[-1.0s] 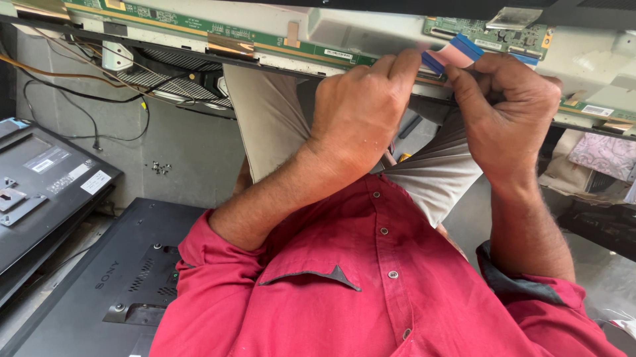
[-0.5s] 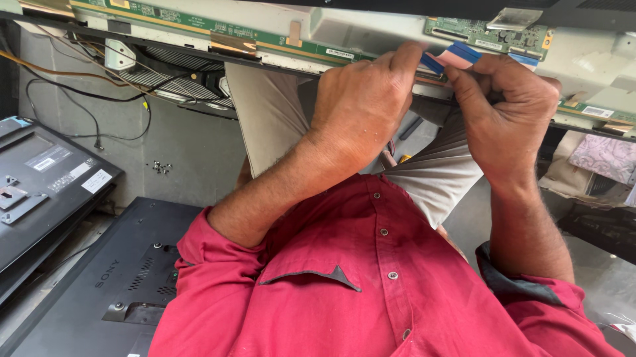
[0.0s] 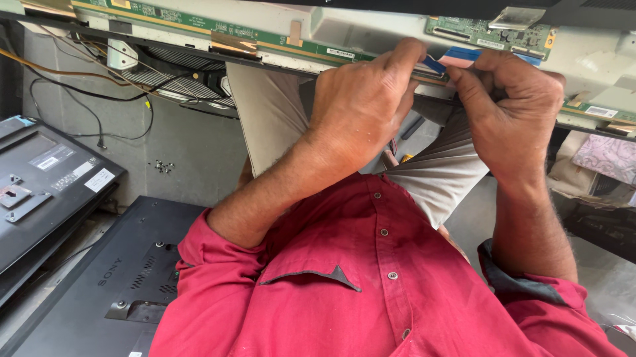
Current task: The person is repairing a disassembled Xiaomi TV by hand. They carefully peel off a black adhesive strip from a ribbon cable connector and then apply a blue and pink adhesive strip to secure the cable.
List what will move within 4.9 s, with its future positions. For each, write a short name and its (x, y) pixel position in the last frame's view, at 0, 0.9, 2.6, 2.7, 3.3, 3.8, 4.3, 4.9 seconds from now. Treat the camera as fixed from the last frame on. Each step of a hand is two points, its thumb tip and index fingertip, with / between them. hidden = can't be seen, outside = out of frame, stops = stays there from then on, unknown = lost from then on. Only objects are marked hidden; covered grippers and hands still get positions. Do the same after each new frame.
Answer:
blue and pink ribbon cable: (455, 60) (443, 57) (447, 36) (438, 48) (416, 51) (410, 49) (420, 48) (432, 49)
left hand: (413, 84)/(414, 52) (397, 75)/(413, 52) (421, 45)/(454, 36) (413, 56)/(419, 49) (395, 55)/(397, 49) (382, 52)/(392, 43) (400, 54)/(406, 35) (412, 52)/(409, 45)
right hand: (453, 65)/(455, 55) (444, 66)/(451, 63) (438, 52)/(446, 54) (443, 60)/(451, 69) (420, 55)/(425, 64) (414, 57)/(422, 70) (420, 57)/(428, 70) (444, 65)/(444, 56)

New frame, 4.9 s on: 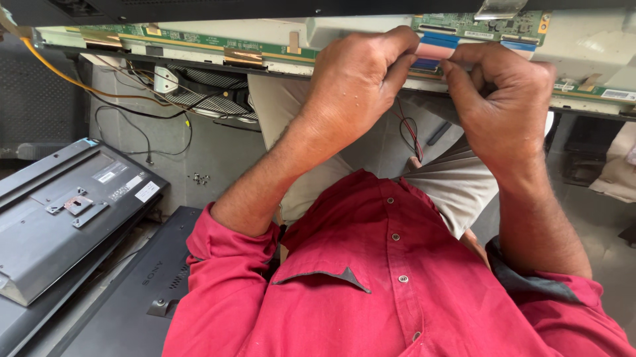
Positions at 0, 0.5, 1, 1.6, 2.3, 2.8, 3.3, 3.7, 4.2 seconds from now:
blue and pink ribbon cable: (435, 50) (440, 48) (448, 49) (458, 45) (468, 41) (468, 40) (456, 45) (449, 48) (447, 49)
left hand: (415, 53)/(412, 48) (421, 57)/(412, 51) (425, 56)/(420, 45) (437, 51)/(427, 41) (441, 44)/(434, 35) (442, 46)/(437, 31) (433, 48)/(429, 46) (424, 52)/(419, 49) (420, 58)/(418, 54)
right hand: (449, 64)/(448, 55) (446, 56)/(458, 63) (460, 59)/(464, 62) (473, 62)/(480, 68) (478, 55)/(480, 54) (476, 52)/(482, 51) (468, 57)/(470, 56) (459, 56)/(466, 60) (457, 57)/(464, 65)

